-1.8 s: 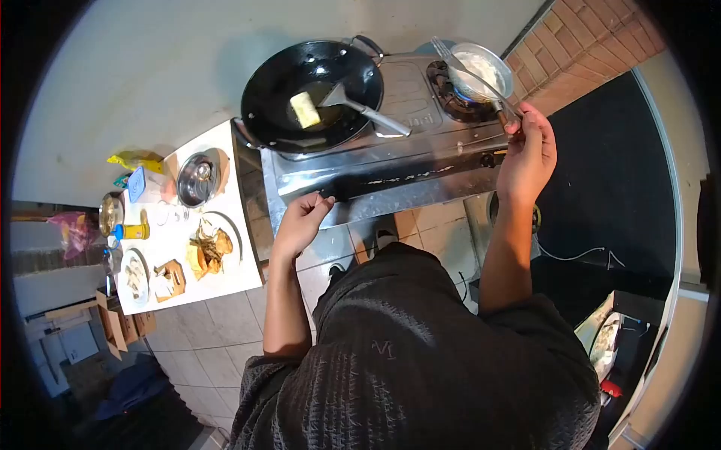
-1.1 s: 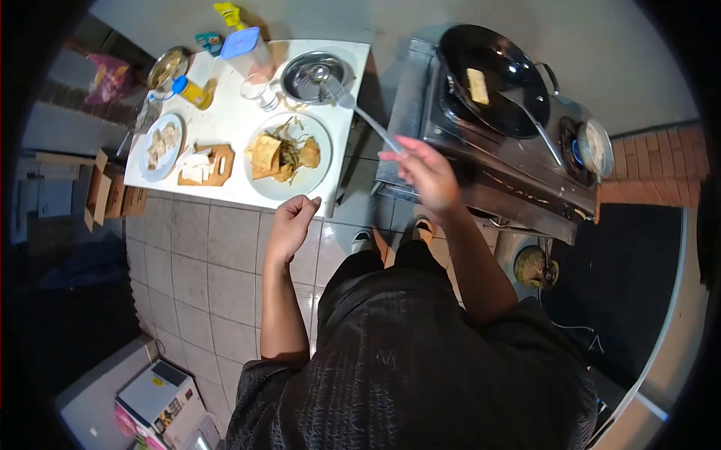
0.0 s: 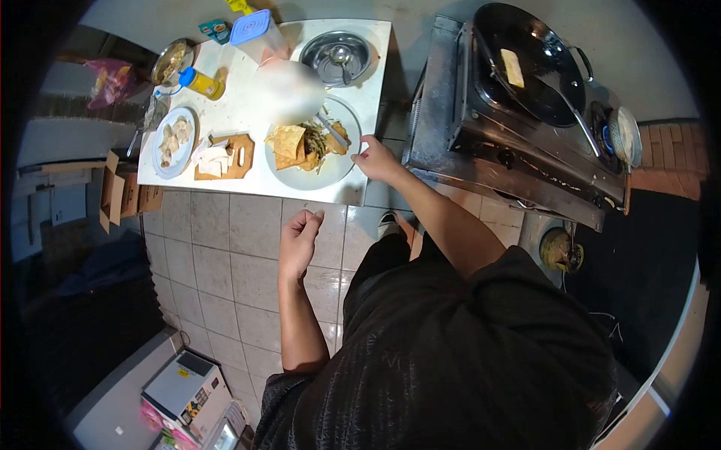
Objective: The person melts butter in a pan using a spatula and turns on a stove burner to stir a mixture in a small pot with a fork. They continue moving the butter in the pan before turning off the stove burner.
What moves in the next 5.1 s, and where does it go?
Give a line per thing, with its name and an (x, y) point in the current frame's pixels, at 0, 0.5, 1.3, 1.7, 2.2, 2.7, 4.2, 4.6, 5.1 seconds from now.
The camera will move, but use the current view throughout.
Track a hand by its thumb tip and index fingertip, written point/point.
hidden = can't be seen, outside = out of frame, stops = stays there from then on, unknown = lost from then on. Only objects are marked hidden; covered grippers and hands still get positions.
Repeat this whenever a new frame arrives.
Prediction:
slotted spatula with gray handle: (572, 111) (572, 111) (576, 97) (581, 79) (570, 82) (562, 78) (580, 58) stops
pale yellow rectangular piece of butter: (513, 67) (513, 67) (513, 67) (513, 67) (513, 67) (507, 65) (544, 68) (550, 68) (543, 67)
left hand: (320, 213)/(313, 232) (428, 144)/(410, 162) (519, 94)/(514, 108) (483, 47)/(477, 61) (485, 44)/(475, 57) (489, 45)/(480, 55) (471, 38)/(465, 50) (470, 38)/(465, 50) (475, 36)/(471, 47)
right hand: (353, 157)/(363, 141) (537, 145)/(538, 133) (595, 129)/(602, 128) (602, 82)/(605, 90) (595, 78)/(597, 88) (584, 69)/(594, 78) (601, 64)/(604, 74) (602, 71)/(604, 79) (598, 70)/(601, 78)

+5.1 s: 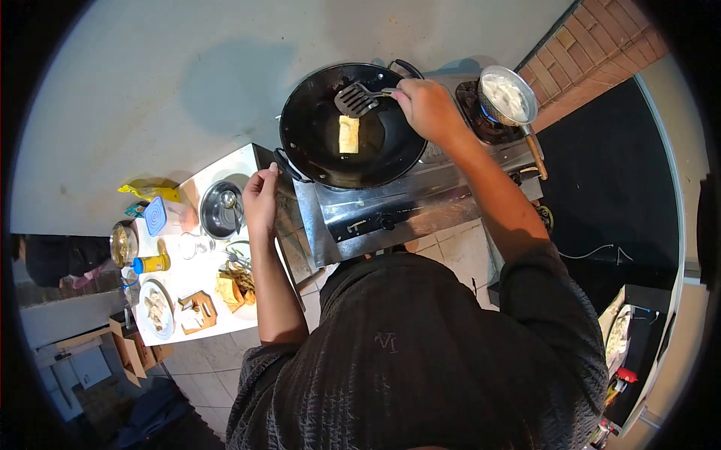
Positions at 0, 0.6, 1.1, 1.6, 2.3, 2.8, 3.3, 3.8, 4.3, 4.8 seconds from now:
slotted spatula with gray handle: (381, 94) (376, 104) (373, 112) (377, 112) (388, 104) (377, 112) (394, 103) (403, 102) (414, 122) hidden
left hand: (272, 168)/(277, 177) (274, 161)/(279, 171) (273, 160)/(278, 171) (275, 160)/(279, 172) (277, 161)/(281, 174) (278, 160)/(283, 174) (278, 160)/(283, 175) (275, 161)/(282, 173) (296, 227)/(314, 238) (315, 283)/(332, 286)
right hand: (396, 92)/(407, 95) (399, 114)/(405, 110) (401, 127)/(405, 119) (402, 130)/(405, 117) (409, 114)/(416, 110) (405, 129)/(411, 120) (419, 121)/(426, 115) (426, 121)/(432, 113) (446, 136)/(447, 125) (457, 182)/(456, 170)

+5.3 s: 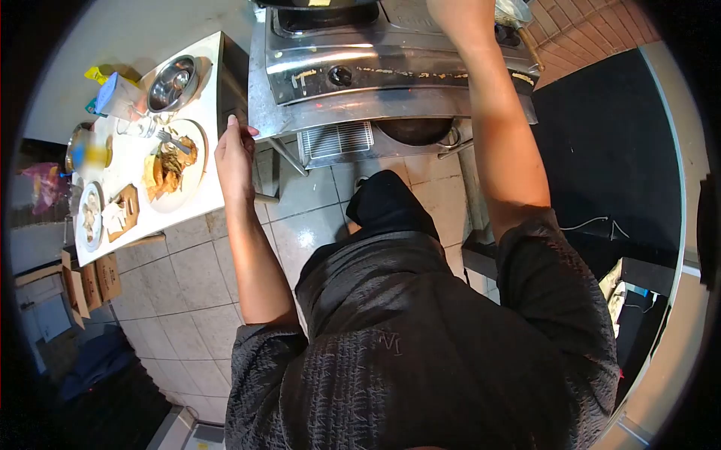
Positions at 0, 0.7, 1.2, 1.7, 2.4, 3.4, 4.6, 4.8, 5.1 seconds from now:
left hand: (232, 117)/(255, 134) outside/(244, 12) outside outside/(222, 4) outside/(223, 7) outside/(229, 5) outside/(231, 12) stops

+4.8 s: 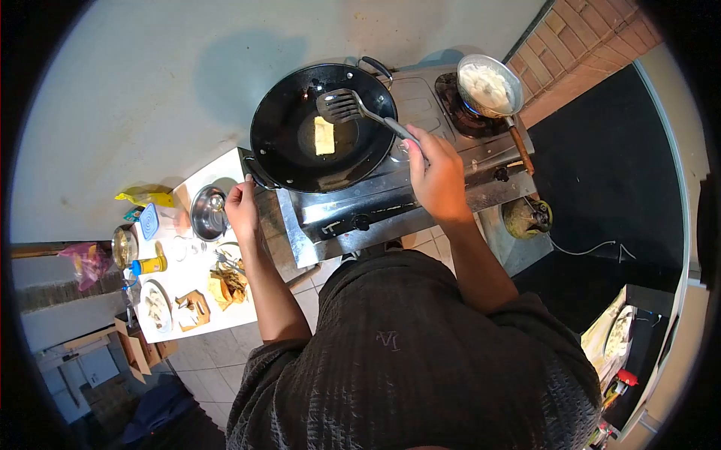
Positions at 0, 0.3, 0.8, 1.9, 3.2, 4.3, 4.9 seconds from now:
slotted spatula with gray handle: (375, 117) (381, 106) (362, 108) (317, 113) (358, 115) (362, 115) (351, 126)
pale yellow rectangular piece of butter: (324, 135) (324, 135) (324, 135) (304, 142) (304, 139) stops
left hand: (247, 178)/(255, 190) (246, 182)/(254, 193) (236, 192)/(244, 200) (234, 178)/(241, 185) (240, 174)/(247, 184) (240, 185)/(246, 195) (238, 189)/(245, 198)
right hand: (410, 144)/(413, 129) (410, 125)/(410, 114) (367, 81)/(373, 84) (334, 102)/(340, 103) (381, 104)/(387, 101) (372, 100)/(381, 101) (368, 97)/(379, 99)

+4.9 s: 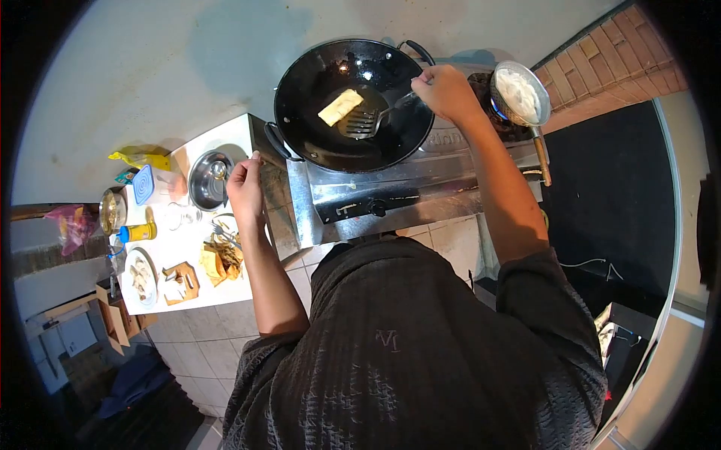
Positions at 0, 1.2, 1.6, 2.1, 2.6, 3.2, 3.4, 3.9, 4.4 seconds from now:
slotted spatula with gray handle: (392, 108) (376, 91) (396, 97) (387, 100) (381, 90) (393, 127) (394, 119) (400, 96) (405, 80)
pale yellow rectangular piece of butter: (340, 107) (334, 108) (340, 111) (336, 98) (334, 98) (338, 130) (341, 115) (349, 99) (358, 99)
right hand: (417, 82)/(425, 86) (403, 68)/(409, 74) (418, 82)/(425, 88) (417, 78)/(422, 87) (399, 78)/(405, 84) (435, 101)/(439, 108) (442, 98)/(444, 107) (428, 76)/(432, 83) (412, 85)/(425, 91)

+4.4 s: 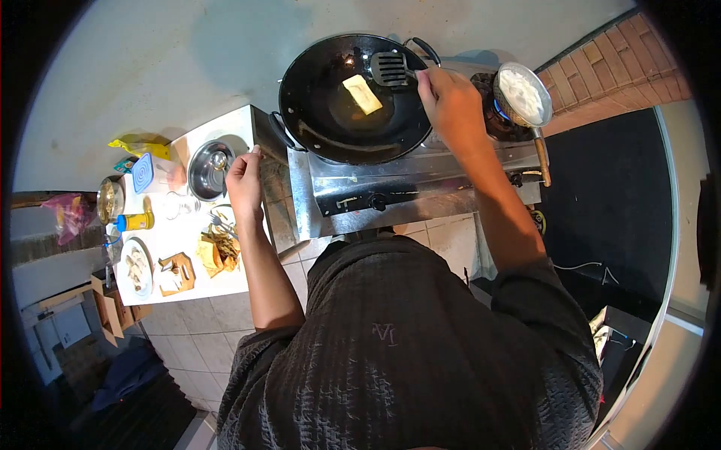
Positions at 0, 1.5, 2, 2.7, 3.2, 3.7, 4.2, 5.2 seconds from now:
slotted spatula with gray handle: (412, 74) (403, 112) (398, 104) (379, 85) (382, 92) (391, 97) (386, 98) (412, 100)
left hand: (257, 149)/(262, 161) (261, 144)/(266, 156) (261, 144)/(267, 155) (259, 134)/(265, 145) stops
right hand: (419, 79)/(432, 86) (431, 112)/(433, 115) (422, 86)/(428, 90) (390, 48)/(402, 48) (404, 54)/(412, 58) (406, 56)/(417, 62) (408, 69)/(416, 76) (432, 55)/(441, 68)

